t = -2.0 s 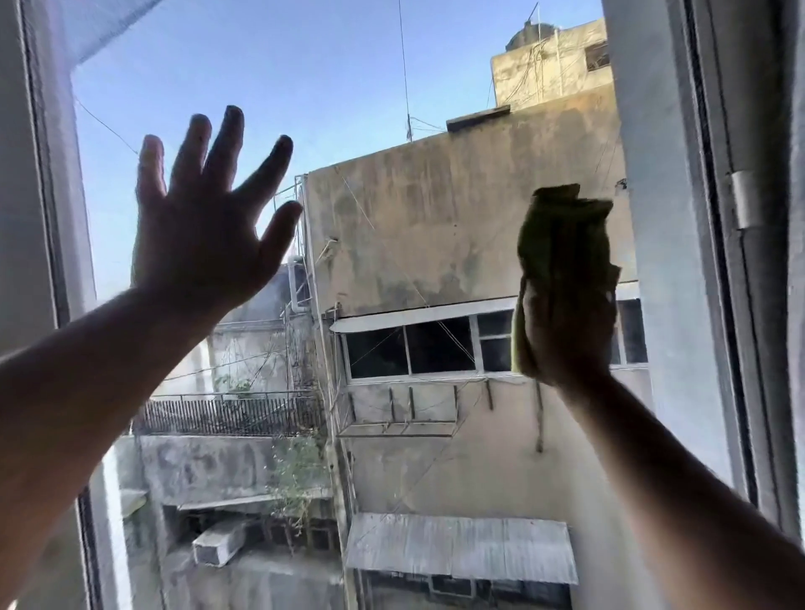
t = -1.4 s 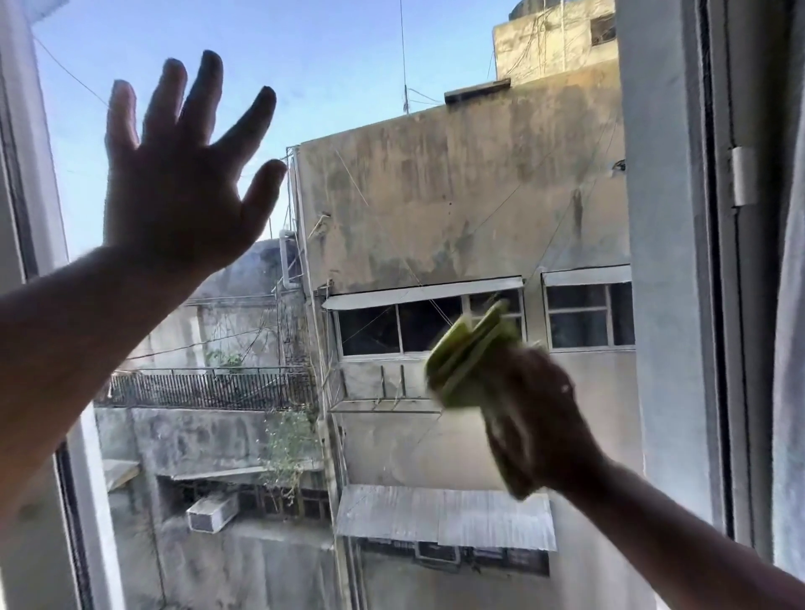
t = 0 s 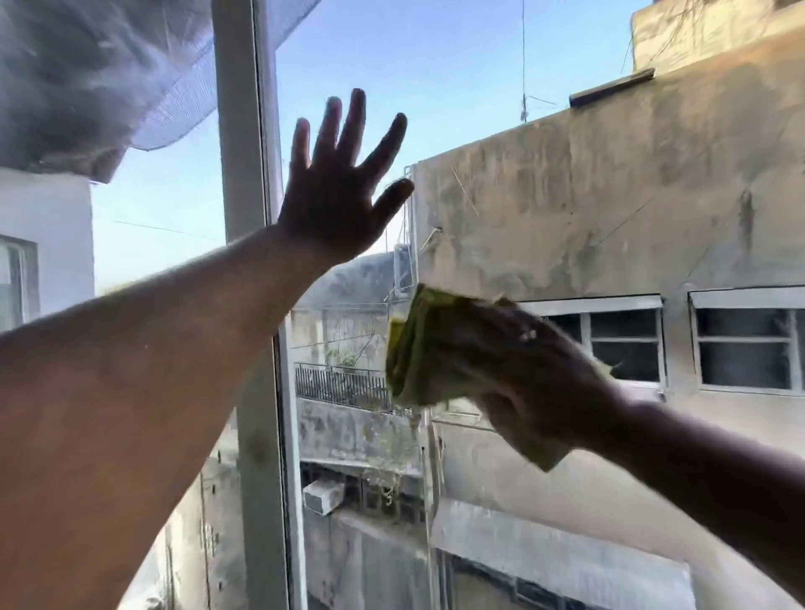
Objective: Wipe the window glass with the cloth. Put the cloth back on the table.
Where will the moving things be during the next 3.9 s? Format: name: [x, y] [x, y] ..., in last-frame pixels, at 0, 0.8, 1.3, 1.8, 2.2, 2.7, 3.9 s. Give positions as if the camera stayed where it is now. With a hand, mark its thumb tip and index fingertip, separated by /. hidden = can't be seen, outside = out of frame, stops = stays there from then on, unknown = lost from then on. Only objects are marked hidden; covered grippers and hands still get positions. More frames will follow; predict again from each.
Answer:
green microfiber cloth: [484, 365] [486, 396] [622, 330] [729, 226] [678, 346] [552, 417] hidden
left hand: [406, 180]/[393, 115] [423, 187]/[397, 118] [525, 253]/[514, 180] [517, 243]/[516, 179] [511, 243]/[512, 183] [502, 251]/[498, 217] unknown
right hand: [476, 378]/[437, 343] [460, 430]/[445, 376] [602, 342]/[612, 263] [685, 220]/[705, 168] [640, 372]/[620, 320] [555, 472]/[508, 438] outside

